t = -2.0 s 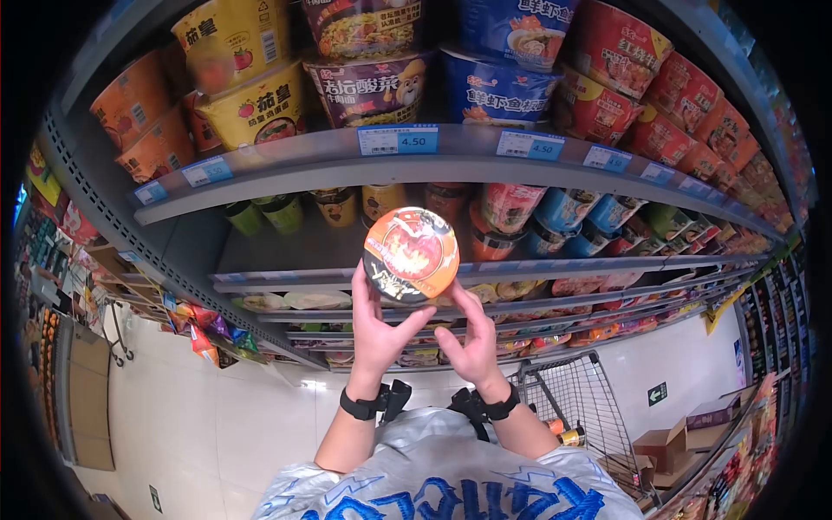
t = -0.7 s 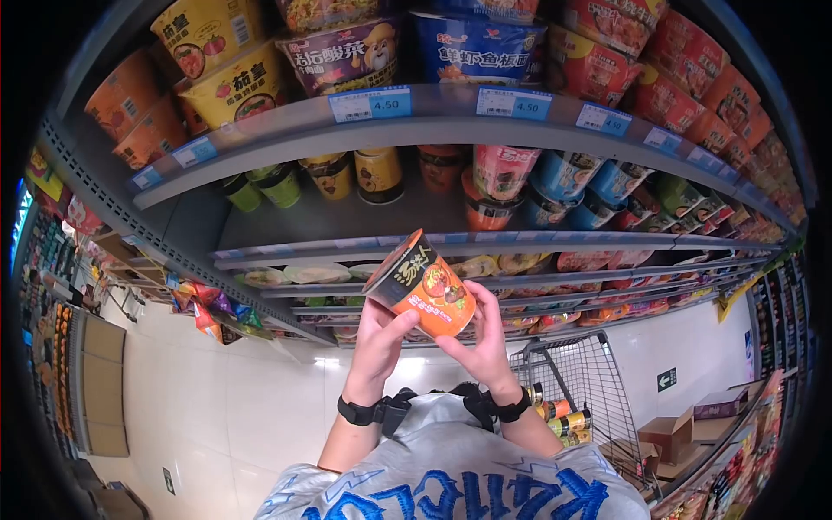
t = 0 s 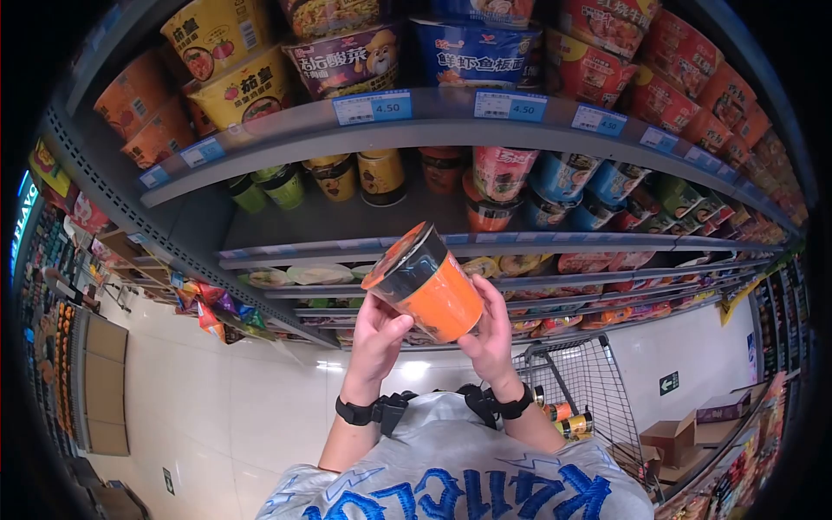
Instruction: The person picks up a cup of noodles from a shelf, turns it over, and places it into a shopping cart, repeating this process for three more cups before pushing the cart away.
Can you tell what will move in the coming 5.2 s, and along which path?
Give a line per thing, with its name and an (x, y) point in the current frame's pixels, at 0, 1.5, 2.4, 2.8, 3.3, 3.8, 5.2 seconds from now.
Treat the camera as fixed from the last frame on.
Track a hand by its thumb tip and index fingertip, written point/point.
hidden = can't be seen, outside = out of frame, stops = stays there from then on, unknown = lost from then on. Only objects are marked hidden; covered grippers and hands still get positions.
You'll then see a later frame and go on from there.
orange and black noodle cup: (428, 285) (413, 268) (421, 275) (418, 273) (408, 282) (421, 283) (407, 278)
left hand: (406, 320)/(398, 276) (399, 294)/(378, 264) (398, 308)/(382, 266) (398, 308)/(371, 260) (362, 283)/(366, 262) (370, 283)/(392, 280) (366, 291)/(378, 274)
right hand: (460, 335)/(474, 278) (438, 312)/(452, 268) (449, 315)/(459, 274) (448, 320)/(455, 273) (450, 320)/(447, 286) (447, 314)/(455, 276) (440, 304)/(449, 280)

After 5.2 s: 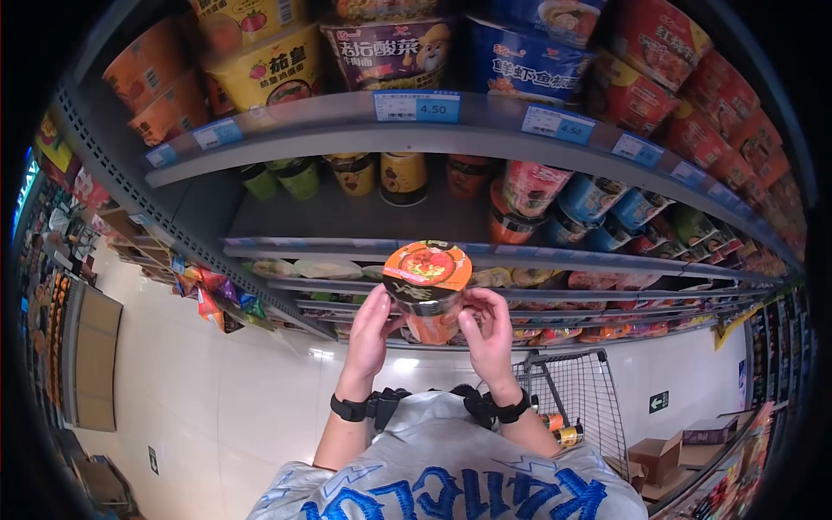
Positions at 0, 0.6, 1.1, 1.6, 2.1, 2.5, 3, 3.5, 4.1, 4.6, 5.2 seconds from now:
orange and black noodle cup: (428, 287) (419, 315) (394, 312) (401, 326) (443, 340) (548, 368) (593, 406) (571, 407) (552, 403) stops
left hand: (385, 298)/(396, 279) (404, 330)/(407, 293) (353, 326)/(360, 291) (361, 341)/(363, 286) (421, 348)/(416, 293) (549, 378)/(548, 332) (618, 397)/(611, 383) (590, 408)/(582, 388) (570, 405)/(571, 391) (564, 406)/(568, 391) (555, 407)/(564, 392)
right hand: (460, 317)/(471, 293) (422, 347)/(428, 308) (395, 351)/(419, 311) (407, 364)/(427, 328) (461, 367)/(472, 340) (574, 396)/(578, 375) (608, 426)/(606, 417) (584, 418)/(579, 415) (557, 414)/(556, 414) (552, 412)/(550, 409) (554, 411)/(549, 411)

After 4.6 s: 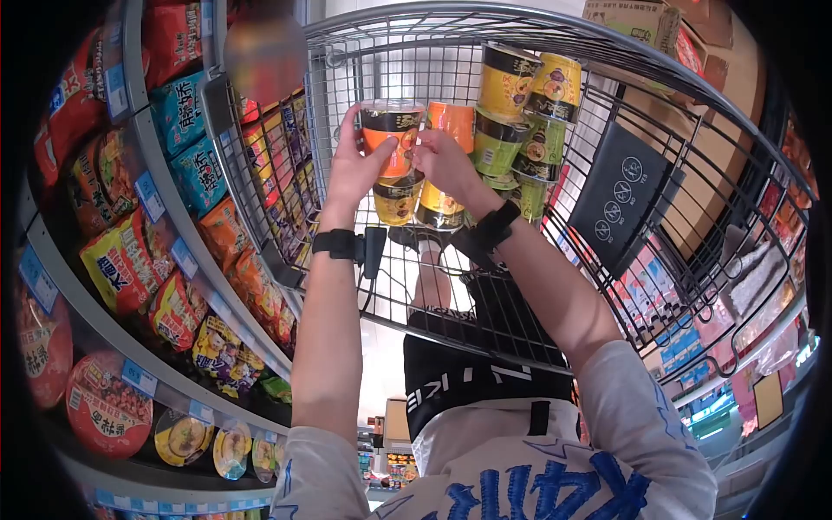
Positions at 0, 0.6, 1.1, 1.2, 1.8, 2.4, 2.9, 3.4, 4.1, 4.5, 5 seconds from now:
left hand: (395, 142)/(358, 108) (399, 148)/(363, 111) (368, 198)/(356, 167) (372, 250)/(366, 215) (315, 469)/(305, 453) (305, 501)/(295, 492) outside outside outside outside outside
right hand: (413, 151)/(406, 145) (411, 154)/(411, 147) (420, 197)/(421, 183) (419, 230)/(415, 213) (332, 445)/(328, 431) (303, 495)/(295, 484) outside outside outside outside outside

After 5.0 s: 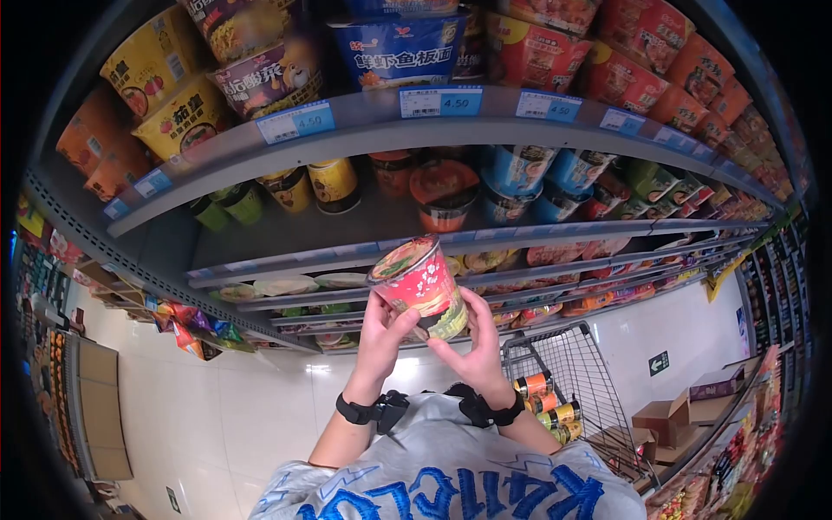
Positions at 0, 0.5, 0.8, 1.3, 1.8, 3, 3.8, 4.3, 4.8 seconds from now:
pink and green noodle cup: (421, 287) (418, 290) (413, 284) (426, 295) (421, 306) (416, 304) (421, 304) (419, 311) (423, 303)
left hand: (416, 312)/(398, 276) (415, 331)/(403, 281) (411, 319)/(395, 280) (415, 334)/(397, 282) (414, 343)/(400, 291) (417, 340)/(397, 293) (415, 342)/(401, 295) (408, 346)/(394, 294) (393, 322)/(384, 293)
right hand: (432, 343)/(462, 291) (454, 330)/(459, 291) (435, 336)/(457, 290) (467, 340)/(468, 297) (471, 339)/(457, 306) (443, 357)/(463, 304) unknown

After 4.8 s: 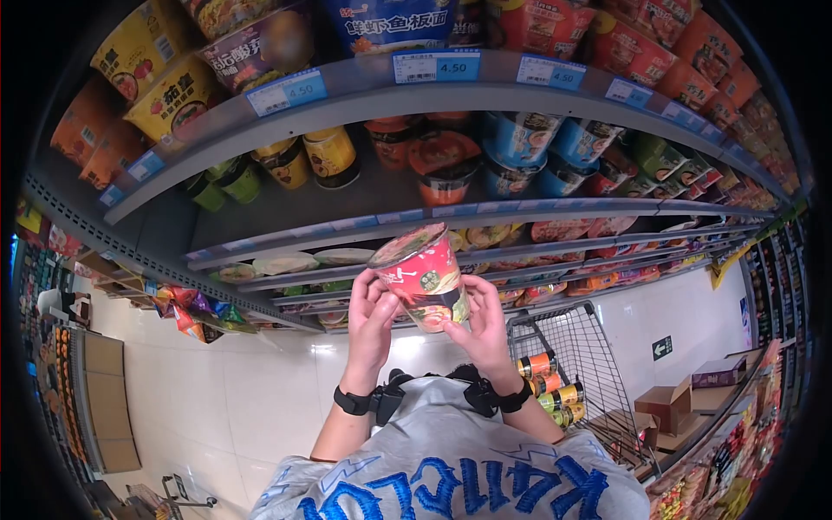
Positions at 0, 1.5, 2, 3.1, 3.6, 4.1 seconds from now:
pink and green noodle cup: (422, 277) (422, 277) (429, 274) (380, 287) (352, 304) (389, 322)
left hand: (390, 296)/(382, 267) (410, 302)/(396, 265) (420, 323)/(396, 265) (335, 285)/(348, 268) (307, 302)/(328, 299) (356, 313)/(363, 291)
right hand: (444, 324)/(464, 275) (457, 308)/(462, 272) (457, 306)/(466, 276) (411, 318)/(415, 287) (395, 310)/(394, 311) (425, 342)/(419, 344)

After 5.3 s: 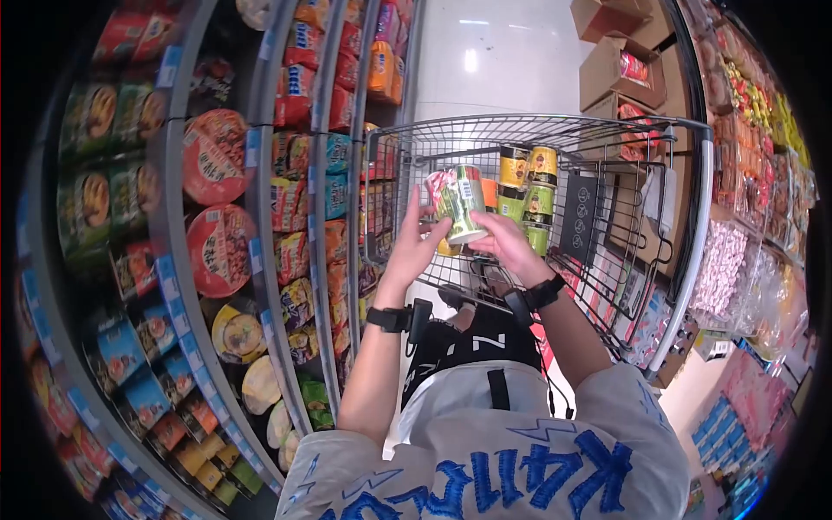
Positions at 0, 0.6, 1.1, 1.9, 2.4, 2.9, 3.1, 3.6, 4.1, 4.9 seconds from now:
pink and green noodle cup: (458, 204) (483, 193) (481, 174) (489, 155) (480, 155) stops
orange and black noodle cup: (198, 419) (198, 419) (198, 419) (198, 419) (198, 419) (198, 419) (198, 419) (198, 419) (198, 419) (234, 466)
left hand: (449, 224)/(417, 189) (464, 173)/(448, 167) (490, 175)/(473, 167) (494, 161)/(479, 155) (473, 165)/(466, 158) (416, 264)/(414, 254) (375, 312)/(372, 297) (274, 428)/(265, 417) (217, 454)/(205, 449) (241, 491)/(229, 476)
right hand: (478, 215)/(467, 220) (494, 184)/(496, 162) (497, 156)/(501, 156) (492, 181)/(499, 170) (487, 190)/(492, 173) (452, 253)/(452, 245) (416, 297)/(414, 286) (292, 414)/(284, 402) (211, 447)/(188, 416) (255, 489)/(228, 486)

